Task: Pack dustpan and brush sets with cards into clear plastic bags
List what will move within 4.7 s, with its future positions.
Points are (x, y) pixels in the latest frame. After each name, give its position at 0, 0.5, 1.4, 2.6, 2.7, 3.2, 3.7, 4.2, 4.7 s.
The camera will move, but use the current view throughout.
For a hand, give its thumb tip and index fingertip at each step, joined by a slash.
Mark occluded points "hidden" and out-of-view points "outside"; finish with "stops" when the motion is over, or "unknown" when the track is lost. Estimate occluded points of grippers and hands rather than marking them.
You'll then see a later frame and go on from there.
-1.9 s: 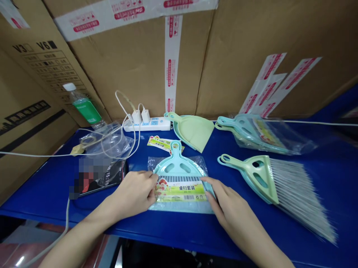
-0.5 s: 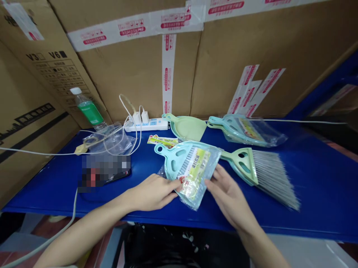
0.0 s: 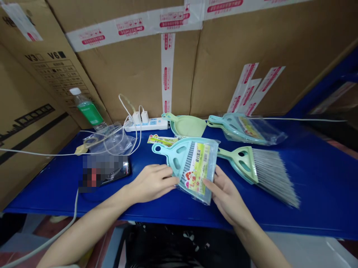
bagged blue dustpan and brush set: (189, 165) (185, 164) (186, 157) (181, 161) (179, 159) (181, 160) stops
left hand: (177, 184)/(177, 183) (180, 187)/(180, 189) (173, 185)/(174, 186) (182, 188)/(181, 190) (181, 186)/(181, 188) (184, 188)/(185, 188) (181, 188)/(184, 188) (183, 189)/(186, 188) (183, 191)/(187, 191)
right hand: (203, 174)/(199, 154) (198, 169)/(189, 153) (195, 182)/(184, 162) (191, 188)/(185, 180) (194, 186)/(183, 182) (197, 185)/(183, 178) stops

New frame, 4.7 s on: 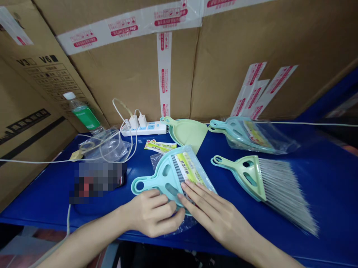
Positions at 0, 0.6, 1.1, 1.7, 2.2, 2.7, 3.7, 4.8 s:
bagged blue dustpan and brush set: (177, 177) (177, 177) (177, 177) (205, 157) (246, 128) (244, 128) (248, 130) (248, 130)
left hand: (179, 211)/(182, 211) (178, 210)/(183, 212) (177, 208)/(182, 212) (178, 211)/(175, 215) (178, 206)/(179, 209) (178, 205)/(180, 207) (167, 180)/(169, 183) (162, 163)/(169, 158)
right hand: (196, 206)/(178, 196) (198, 207)/(179, 197) (197, 208)/(178, 197) (230, 183)/(200, 173) (255, 139)/(239, 133) (255, 136)/(240, 134) (224, 169)/(219, 159) (237, 162)/(217, 161)

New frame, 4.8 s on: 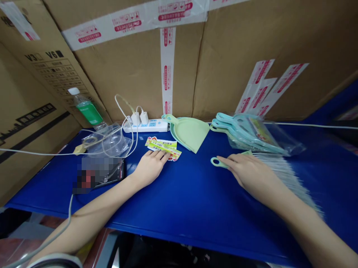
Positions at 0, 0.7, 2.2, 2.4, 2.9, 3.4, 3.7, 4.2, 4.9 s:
left hand: (162, 160)/(168, 155) (162, 160)/(168, 156) (162, 160)/(169, 156) (162, 160)/(168, 156) (162, 160)/(169, 156) (161, 161)/(169, 156) (161, 161)/(171, 157) (160, 161)/(169, 157) (178, 141)/(178, 145)
right hand: (237, 161)/(217, 160) (234, 159)/(216, 158) (235, 163)/(213, 159) (236, 163)/(213, 158) (234, 164)/(212, 160) (233, 163)/(213, 160) (233, 163)/(213, 160) (230, 163)/(210, 159) (226, 162)/(208, 158)

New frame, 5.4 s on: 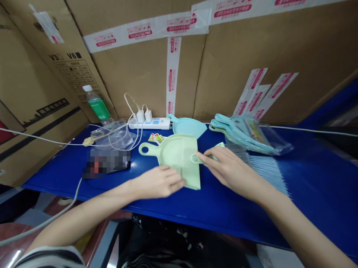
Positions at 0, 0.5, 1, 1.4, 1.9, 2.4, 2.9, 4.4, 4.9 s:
green dustpan: (178, 158) (182, 197) (179, 192) (176, 190) (181, 190) (184, 191) (186, 187) stops
green hand brush: (232, 164) (189, 176) (186, 180) (180, 178) (179, 179) (181, 181) stops
yellow-green label card: (159, 139) (159, 139) (159, 139) (159, 139) (159, 139) (159, 139) (159, 139) (159, 139) (165, 147)
left hand: (181, 182)/(180, 181) (179, 216)/(183, 215) (156, 156)/(153, 167) (160, 161)/(156, 171) (163, 166)/(161, 173) (165, 173)/(165, 175) (161, 158)/(163, 160) (167, 163)/(170, 166) (167, 158)/(172, 156)
right hand: (207, 161)/(192, 156) (169, 175)/(159, 166) (167, 173)/(162, 171) (166, 178)/(157, 169) (167, 177)/(163, 165) (166, 189)/(161, 166) (177, 175)/(172, 158) (186, 164)/(177, 157) (186, 163)/(177, 156)

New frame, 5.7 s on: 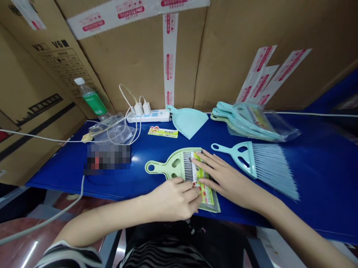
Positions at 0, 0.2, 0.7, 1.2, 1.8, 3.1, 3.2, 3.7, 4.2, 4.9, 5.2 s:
green dustpan: (189, 177) (189, 177) (189, 177) (183, 171) (194, 172) (200, 175) (198, 177) (198, 178) (196, 175) (185, 174) (182, 173)
green hand brush: (185, 169) (185, 169) (185, 169) (178, 165) (188, 165) (194, 169) (192, 171) (193, 173) (192, 169) (182, 168) (178, 168)
yellow-green label card: (202, 178) (198, 174) (192, 171) (192, 171) (207, 162) (213, 164) (211, 167) (210, 177) (206, 172) (195, 173) (191, 174)
clear plastic bag: hidden hidden (113, 136) (111, 135) (109, 147) (145, 165) (146, 164) (145, 164) (149, 161) (157, 167) (156, 165)
left hand: (201, 205)/(196, 197) (195, 198)/(193, 193) (117, 143)/(119, 141) (118, 146)/(121, 146) (118, 156)/(126, 154) (155, 166)/(157, 167) (156, 165)/(158, 166) (156, 164)/(157, 166) (156, 161)/(156, 163) (137, 146)/(141, 151) (152, 151)/(149, 154)
right hand: (197, 179)/(187, 161) (194, 175)/(184, 159) (175, 191)/(167, 160) (158, 171)/(153, 157) (166, 165)/(161, 157) (170, 168)/(164, 161) (168, 169)/(163, 159) (200, 149)/(198, 152) (202, 142)/(207, 148) (198, 145)/(199, 149) (194, 146)/(197, 150)

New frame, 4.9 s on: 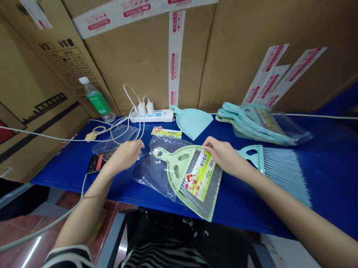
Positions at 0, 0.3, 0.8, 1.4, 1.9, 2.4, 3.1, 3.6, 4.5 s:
green dustpan: (190, 176) (186, 176) (187, 178) (186, 177) (182, 174) (180, 173) (177, 177) (173, 173) (173, 172)
green hand brush: (187, 170) (183, 170) (184, 172) (182, 171) (178, 169) (177, 168) (173, 171) (170, 168) (170, 167)
yellow-green label card: (200, 175) (195, 176) (197, 179) (194, 175) (191, 172) (191, 172) (190, 179) (185, 175) (182, 171)
clear plastic bag: (161, 167) (160, 166) (163, 170) (167, 171) (172, 172) (174, 174) (176, 179) stops
left hand: (140, 146)/(144, 151) (156, 152)/(153, 154) (157, 150)/(150, 156) (152, 152)/(150, 159) (148, 151)/(146, 160) (147, 150)/(143, 160) (148, 149)/(142, 160) (144, 145)/(141, 156) (143, 146)/(141, 156)
right hand: (203, 146)/(205, 151) (199, 147)/(202, 151) (200, 151)/(195, 159) (203, 145)/(194, 156) (202, 162)/(188, 154) (201, 167)/(188, 151) (201, 175)/(202, 159) (205, 170)/(200, 155) (189, 174)/(185, 166)

